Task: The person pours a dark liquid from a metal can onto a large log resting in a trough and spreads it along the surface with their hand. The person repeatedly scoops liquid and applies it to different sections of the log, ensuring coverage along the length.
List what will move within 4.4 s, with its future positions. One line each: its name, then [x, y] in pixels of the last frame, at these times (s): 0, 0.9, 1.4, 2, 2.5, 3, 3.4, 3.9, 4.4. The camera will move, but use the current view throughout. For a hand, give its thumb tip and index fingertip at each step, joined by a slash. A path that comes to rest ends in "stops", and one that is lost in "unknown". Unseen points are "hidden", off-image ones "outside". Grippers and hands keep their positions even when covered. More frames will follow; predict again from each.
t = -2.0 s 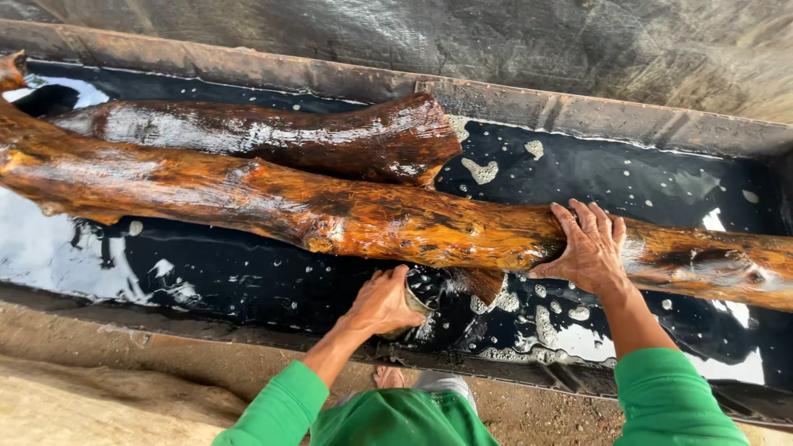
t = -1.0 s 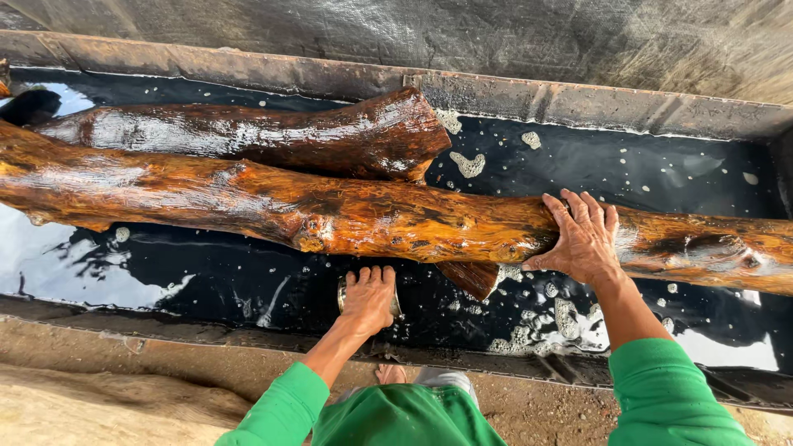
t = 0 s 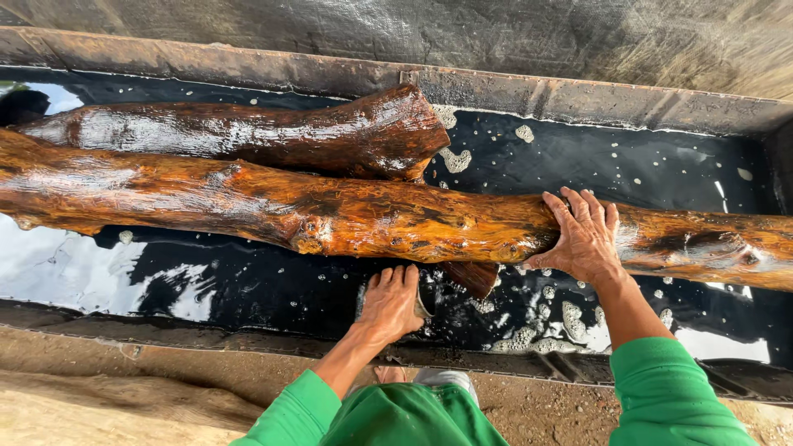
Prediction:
metal can: [394, 304] [445, 311] [579, 258] [585, 269] [639, 294] [577, 358] [549, 355] [553, 351] [571, 348]
left hand: [414, 317]/[410, 269] [444, 344]/[432, 276] [588, 283]/[568, 226] [591, 292]/[600, 247] [642, 311]/[674, 267] [577, 390]/[576, 329] [566, 382]/[558, 324] [575, 370]/[566, 308] [574, 375]/[559, 314]
right hand: [527, 273]/[546, 195] [520, 287]/[543, 213] [580, 273]/[627, 203] [618, 311]/[642, 256] [660, 313]/[672, 270] [639, 316]/[659, 273] [637, 314]/[654, 274] [630, 311]/[650, 271] [623, 311]/[641, 272]

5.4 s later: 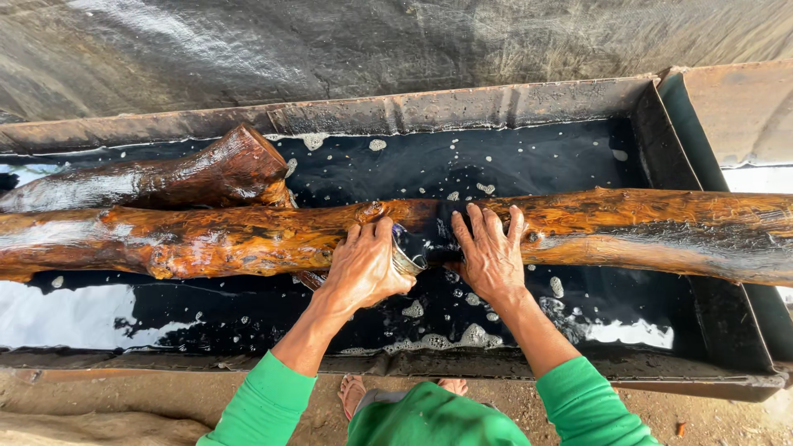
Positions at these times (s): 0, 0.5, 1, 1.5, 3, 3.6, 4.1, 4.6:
metal can: [396, 253] [392, 254] [401, 243] [408, 254] [396, 304] [378, 269] [383, 254] [370, 252]
left hand: [409, 285]/[384, 221] [412, 277]/[398, 223] [421, 273]/[414, 217] [413, 278]/[401, 225] [405, 334]/[383, 273] [385, 307]/[360, 239] [395, 286]/[375, 225] [394, 280]/[385, 220]
right hand: [449, 264]/[456, 212] [456, 265]/[459, 212] [455, 263]/[459, 211] [455, 262]/[462, 208] [435, 269]/[443, 214] [432, 268]/[440, 213] [431, 260]/[440, 211] [430, 267]/[438, 212]

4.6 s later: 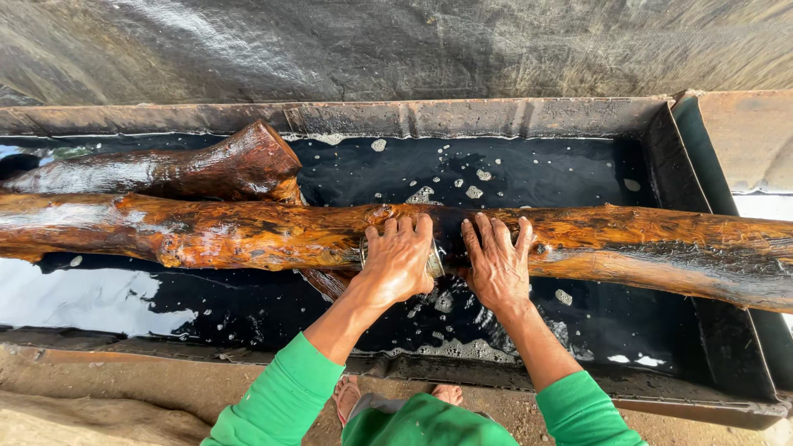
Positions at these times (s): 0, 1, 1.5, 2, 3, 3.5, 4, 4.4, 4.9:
metal can: [403, 251] [411, 263] [412, 237] [424, 225] [461, 254] [464, 263] [480, 229] [536, 195] [571, 184]
left hand: [424, 279]/[419, 223] [431, 302]/[425, 240] [436, 277]/[432, 218] [434, 259]/[433, 191] [481, 244]/[478, 213] [478, 293]/[467, 224] [490, 260]/[472, 189] [535, 232]/[530, 157] [565, 224]/[566, 152]
right hand: [456, 269]/[468, 219] [451, 284]/[475, 224] [451, 258]/[473, 195] [462, 231]/[471, 188] [524, 230]/[558, 164] [535, 235]/[564, 168] [542, 234]/[575, 167] [580, 229]/[615, 165] [579, 231]/[616, 170]

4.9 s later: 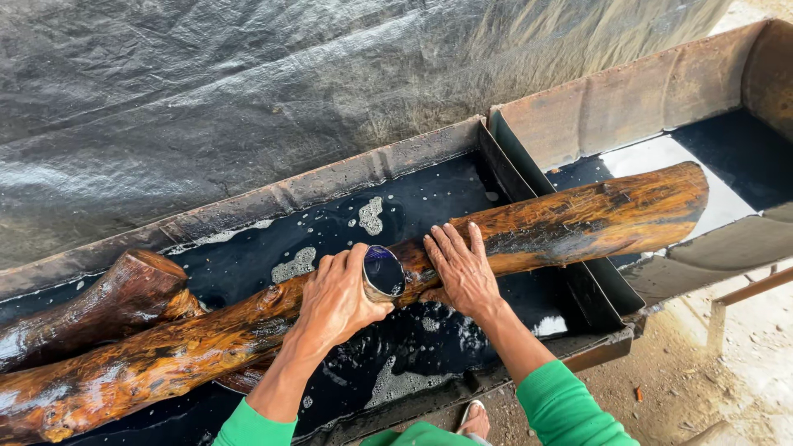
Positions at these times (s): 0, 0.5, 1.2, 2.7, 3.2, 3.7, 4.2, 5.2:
metal can: [378, 275] [420, 259] [452, 252] [470, 239] [462, 316] [424, 350] [429, 346] [476, 314]
left hand: [386, 312]/[363, 249] [428, 292]/[406, 236] [464, 282]/[445, 229] [488, 275]/[490, 208] [468, 349]/[452, 283] [442, 376]/[425, 319] [457, 366]/[437, 304] [493, 350]/[452, 285]
right hand: [424, 298]/[429, 236] [486, 273]/[478, 219] [498, 277]/[498, 210] [503, 283]/[507, 211] [502, 286]/[505, 215] [501, 290]/[504, 219] [501, 289]/[506, 218] [514, 283]/[519, 214]

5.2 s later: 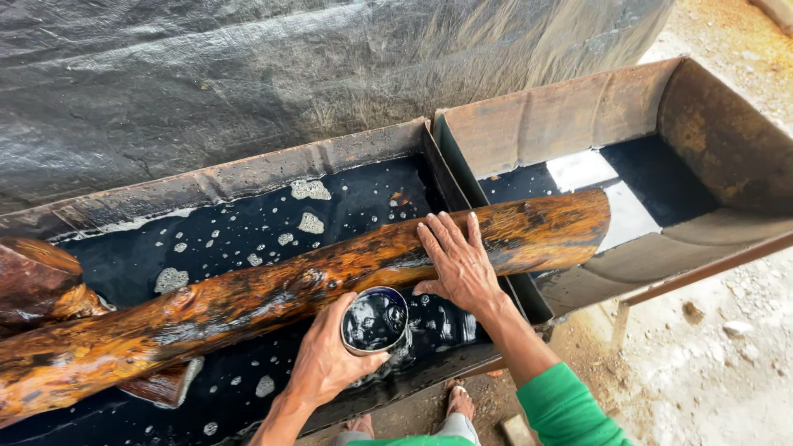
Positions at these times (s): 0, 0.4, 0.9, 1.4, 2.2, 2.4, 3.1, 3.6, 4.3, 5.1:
metal can: [372, 323] [451, 269] [494, 249] [490, 243] [483, 248] [481, 248] [472, 252] [471, 263] stops
left hand: [383, 360]/[351, 293] [476, 301]/[423, 245] [511, 279]/[464, 227] [509, 275]/[460, 220] [502, 277]/[457, 228] [502, 274]/[455, 229] [496, 274]/[451, 233] [496, 276]/[451, 236] [504, 272]/[456, 226] [502, 274]/[461, 225]
right hand: [416, 291]/[424, 224] [512, 267]/[510, 187] [511, 265]/[511, 185] [507, 263]/[507, 187] [509, 265]/[501, 188] [508, 266]/[500, 189] [506, 266]/[498, 192] stops

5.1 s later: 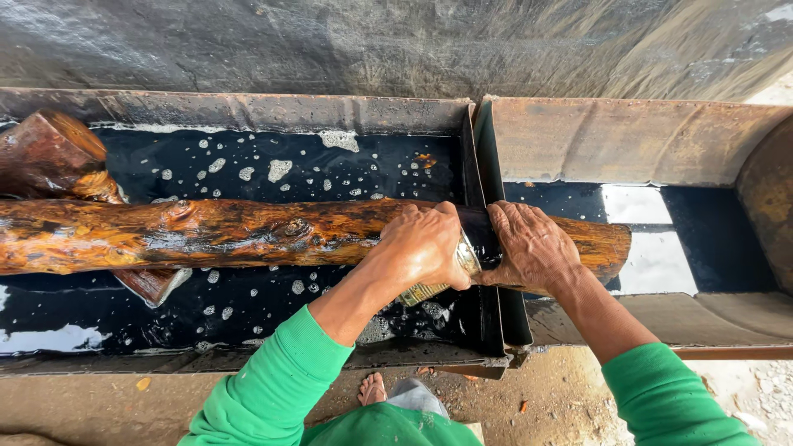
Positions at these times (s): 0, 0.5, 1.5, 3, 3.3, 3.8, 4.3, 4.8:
metal can: [437, 264] [438, 263] [452, 240] [321, 307] [326, 309] [360, 303] [408, 255] [415, 250]
left hand: [460, 289]/[437, 221] [457, 285]/[439, 219] [473, 273]/[459, 235] [343, 328]/[341, 277] [351, 329]/[347, 274] [367, 334]/[344, 271] [412, 291]/[394, 222] [419, 289]/[402, 226]

